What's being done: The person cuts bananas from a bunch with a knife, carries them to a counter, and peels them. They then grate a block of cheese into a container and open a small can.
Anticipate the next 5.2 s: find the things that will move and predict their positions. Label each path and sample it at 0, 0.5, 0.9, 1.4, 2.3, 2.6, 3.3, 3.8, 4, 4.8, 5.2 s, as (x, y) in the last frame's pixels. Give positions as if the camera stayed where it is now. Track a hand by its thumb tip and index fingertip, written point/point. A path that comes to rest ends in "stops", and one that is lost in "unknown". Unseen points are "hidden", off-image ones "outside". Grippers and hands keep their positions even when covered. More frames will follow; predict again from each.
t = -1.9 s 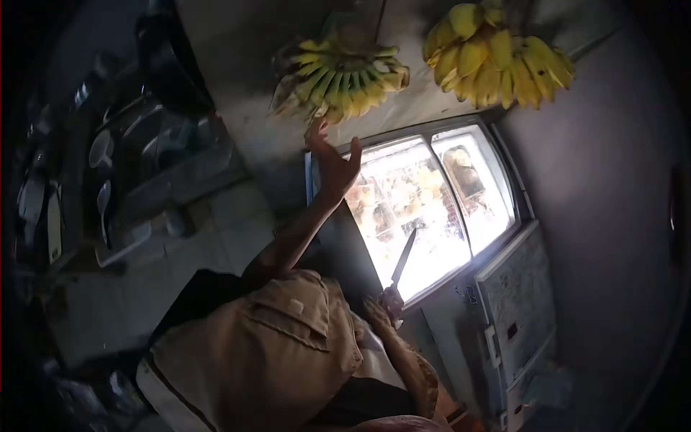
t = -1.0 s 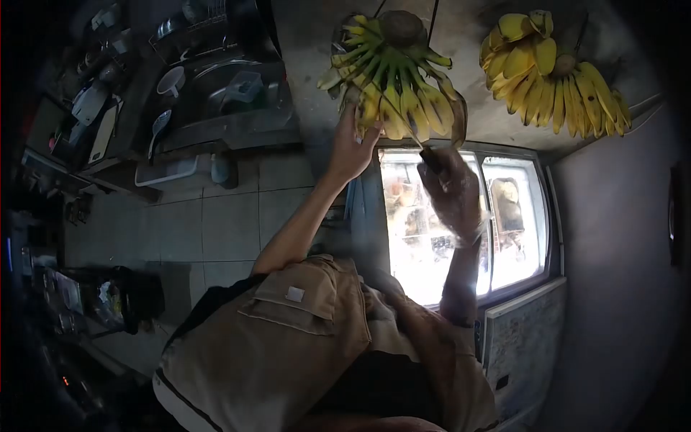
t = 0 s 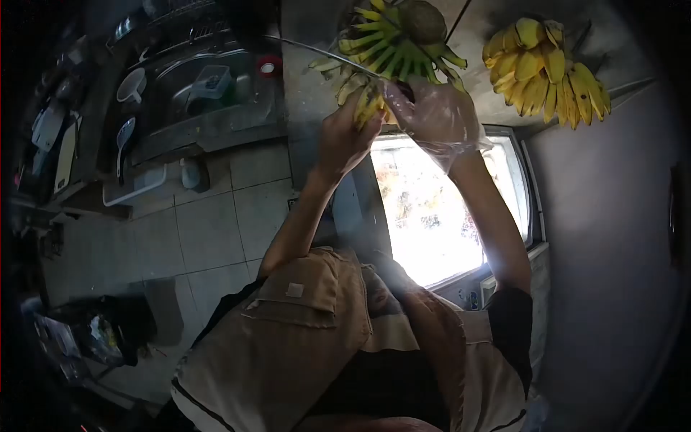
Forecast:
kitchen knife: (343, 62) (369, 69) (384, 74) (392, 83) (422, 103) (457, 210) (463, 202) (463, 115) (436, 105) (409, 77) (439, 70)
banana bunch with green stems and empty peels: (394, 56) (406, 68) (411, 70) (405, 66) (421, 60) (421, 60) (421, 60) (407, 57) (402, 67) (395, 72) (411, 58)
yellow banana: (368, 106) (379, 111) (382, 109) (372, 99) (363, 173) (407, 195) (404, 204) stops
left hand: (384, 115)/(370, 88) (391, 124)/(379, 96) (392, 123)/(379, 92) (382, 111)/(371, 86) (371, 177)/(373, 166) (407, 204)/(406, 193) (451, 96)/(423, 83) (423, 106)/(400, 98) (400, 114)/(380, 103) (376, 147)/(363, 108) (437, 138)/(421, 107)
right hand: (395, 97)/(413, 90) (402, 107)/(415, 102) (426, 120)/(422, 101) (412, 116)/(424, 127) (439, 133)/(440, 145) (450, 236)/(442, 243) (462, 225)/(452, 236) (483, 152)/(480, 161) (464, 135)/(470, 145) (440, 117)/(445, 138) (456, 103)/(454, 110)

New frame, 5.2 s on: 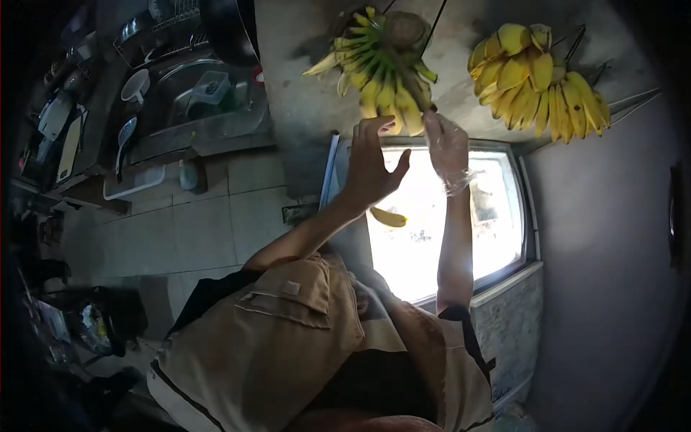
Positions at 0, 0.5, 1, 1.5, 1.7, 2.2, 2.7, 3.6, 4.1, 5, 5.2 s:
kitchen knife: (410, 81) (365, 83) (312, 76) (331, 78) (334, 70) (340, 80) (353, 111) (437, 239) (415, 189) (431, 196) (435, 194)
banana bunch with green stems and empty peels: (381, 70) (369, 68) (337, 76) (363, 80) (377, 83) (382, 89) (362, 102) (366, 92) (357, 75) (374, 78) (378, 78)
yellow banana: hidden (375, 118) (305, 99) (318, 95) (325, 99) (327, 115) (292, 141) (389, 195) stops
left hand: (406, 152)/(388, 120) (392, 132)/(361, 96) (321, 117)/(284, 76) (333, 101)/(318, 79) (342, 108)/(333, 87) (350, 130)/(334, 93) (321, 152)/(284, 126) (389, 199)/(386, 181) (317, 102)/(316, 91) (400, 135)/(406, 132) (393, 138)/(404, 137)
right hand: (426, 115)/(427, 123) (404, 116)/(407, 122) (344, 112)/(351, 121) (348, 104)/(362, 108) (351, 109)/(363, 104) (366, 122)/(374, 121) (380, 163)/(385, 173) (426, 264)/(421, 267) (418, 215)/(410, 232) (429, 220)/(413, 234) (431, 218)/(416, 233)

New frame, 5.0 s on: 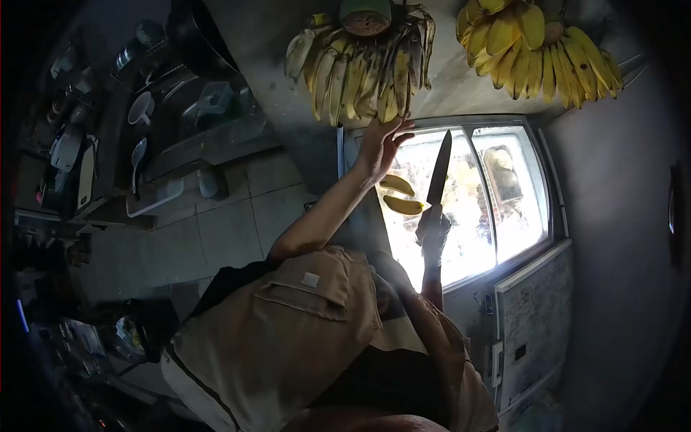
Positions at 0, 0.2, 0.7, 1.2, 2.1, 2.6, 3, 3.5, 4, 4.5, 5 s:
kitchen knife: (438, 180) (443, 177) (432, 167) (414, 147) (373, 61) (384, 70) (382, 75) (417, 180) (449, 259) (446, 237) (388, 216)
banana bunch with green stems and empty peels: (362, 65) (364, 64) (356, 70) (369, 73) (382, 62) (381, 62) (375, 67) (368, 65) stops
yellow banana: (403, 205) (403, 205) (403, 205) (403, 205) (403, 205) (403, 205) (403, 205) (403, 205) (412, 207) (414, 198) (332, 227)
yellow banana: (396, 185) (396, 185) (396, 185) (396, 185) (396, 185) (396, 185) (396, 185) (396, 185) (413, 200) (414, 192) (326, 226)
yellow banana: hidden hidden (311, 102) (357, 123) (374, 99) (374, 99) (367, 103) (332, 174) (414, 194) (413, 188) (318, 224)
left hand: (391, 120)/(399, 115) (382, 124)/(395, 122) (310, 122)/(311, 101) (363, 134)/(356, 101) (386, 113)/(369, 96) (386, 111)/(373, 85) (381, 117)/(365, 91) (354, 183)/(338, 166) (412, 213)/(430, 187) (402, 208)/(411, 187) (333, 245)/(327, 220)
right hand: (438, 205)/(424, 222) (442, 203)/(427, 220) (435, 194)/(419, 214) (428, 185)/(434, 199) (399, 86)/(431, 107) (397, 94)/(426, 106) (404, 106)/(420, 111) (427, 206)/(434, 211) (445, 277)/(439, 282) (447, 256)/(438, 269) (386, 217)/(388, 228)

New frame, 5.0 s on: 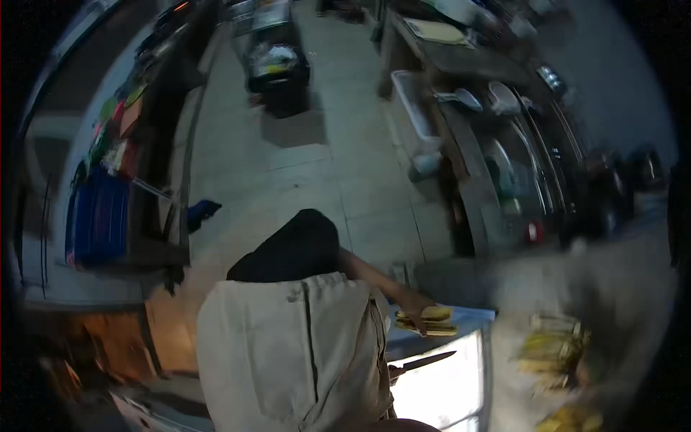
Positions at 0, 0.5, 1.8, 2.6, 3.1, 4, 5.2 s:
kitchen knife: (421, 363) (348, 140) (151, 67) (139, 79) stops
yellow banana: (428, 328) (236, 122) (125, 102) (131, 114) stops
yellow banana: (426, 321) (235, 128) (124, 104) (129, 117) stops
yellow banana: (428, 313) (227, 128) (123, 105) (128, 119) stops
metal grater with light blue handle: hidden hidden hidden (96, 124) (91, 131) (91, 140) (126, 80)
small block of cheese: hidden hidden hidden hidden (94, 128) (100, 138) (122, 74)
left hand: (420, 337)/(434, 324) (232, 120)/(238, 122) (127, 96)/(123, 106) (115, 113)/(109, 123) (91, 135)/(95, 136) (99, 131)/(101, 133) (131, 74)/(132, 74)
right hand: (422, 362)/(410, 362) (349, 168)/(356, 172) (156, 69)/(159, 69) (149, 74)/(149, 72) (132, 79)/(132, 78) (101, 139)/(101, 140) (126, 74)/(124, 74)

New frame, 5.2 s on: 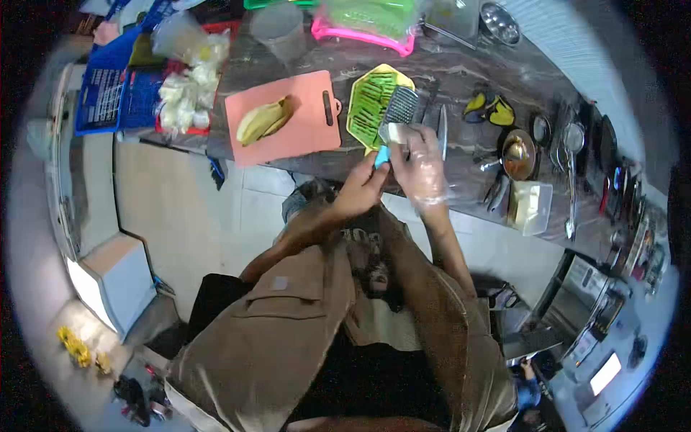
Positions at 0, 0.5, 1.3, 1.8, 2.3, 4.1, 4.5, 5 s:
metal grater with light blue handle: (395, 121) (406, 132) (380, 120) (387, 115) (394, 120) (381, 109) (376, 112) (372, 122)
small block of cheese: (395, 133) (399, 147) (373, 109) (380, 110) (391, 134) (385, 122) (390, 90) hidden
left hand: (387, 167)/(390, 163) (395, 177)/(399, 169) (372, 156)/(372, 146) (380, 147)/(381, 139) (390, 152)/(393, 136) (353, 138)/(361, 144) (364, 140)/(368, 134) (357, 145)/(363, 148)
right hand: (398, 143)/(405, 133) (408, 158)/(399, 143) (384, 119)/(381, 104) (393, 118)/(389, 105) (398, 133)/(395, 119) (384, 130)/(382, 118) (391, 99)/(392, 90) (391, 107)/(397, 101)

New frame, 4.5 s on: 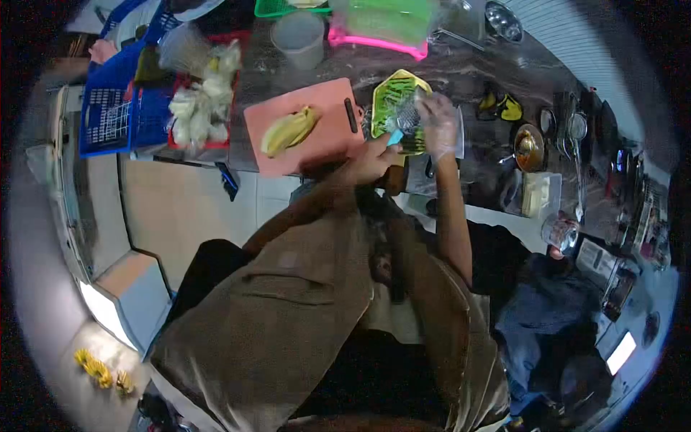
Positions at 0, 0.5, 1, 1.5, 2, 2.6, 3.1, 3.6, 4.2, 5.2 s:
metal grater with light blue handle: (405, 120) (401, 129) (395, 130) (386, 135) (387, 126) (395, 118) (403, 121) (413, 144) (423, 307) (362, 373)
left hand: (397, 147)/(399, 141) (391, 152)/(395, 154) (378, 153)/(382, 154) (367, 158)/(371, 160) (370, 152)/(373, 152) (376, 144)/(380, 150) (367, 141)/(369, 147) (382, 154)/(387, 157) (404, 302)/(399, 302) (357, 368)/(357, 363)
right hand: (419, 107)/(420, 99) (418, 114)/(423, 108) (479, 147)/(498, 117) (449, 107)/(457, 81) (423, 95)/(445, 76) (409, 116)/(410, 109) (412, 123)/(422, 108) (425, 199)/(434, 192) (366, 329)/(363, 325) (294, 338)/(291, 335)

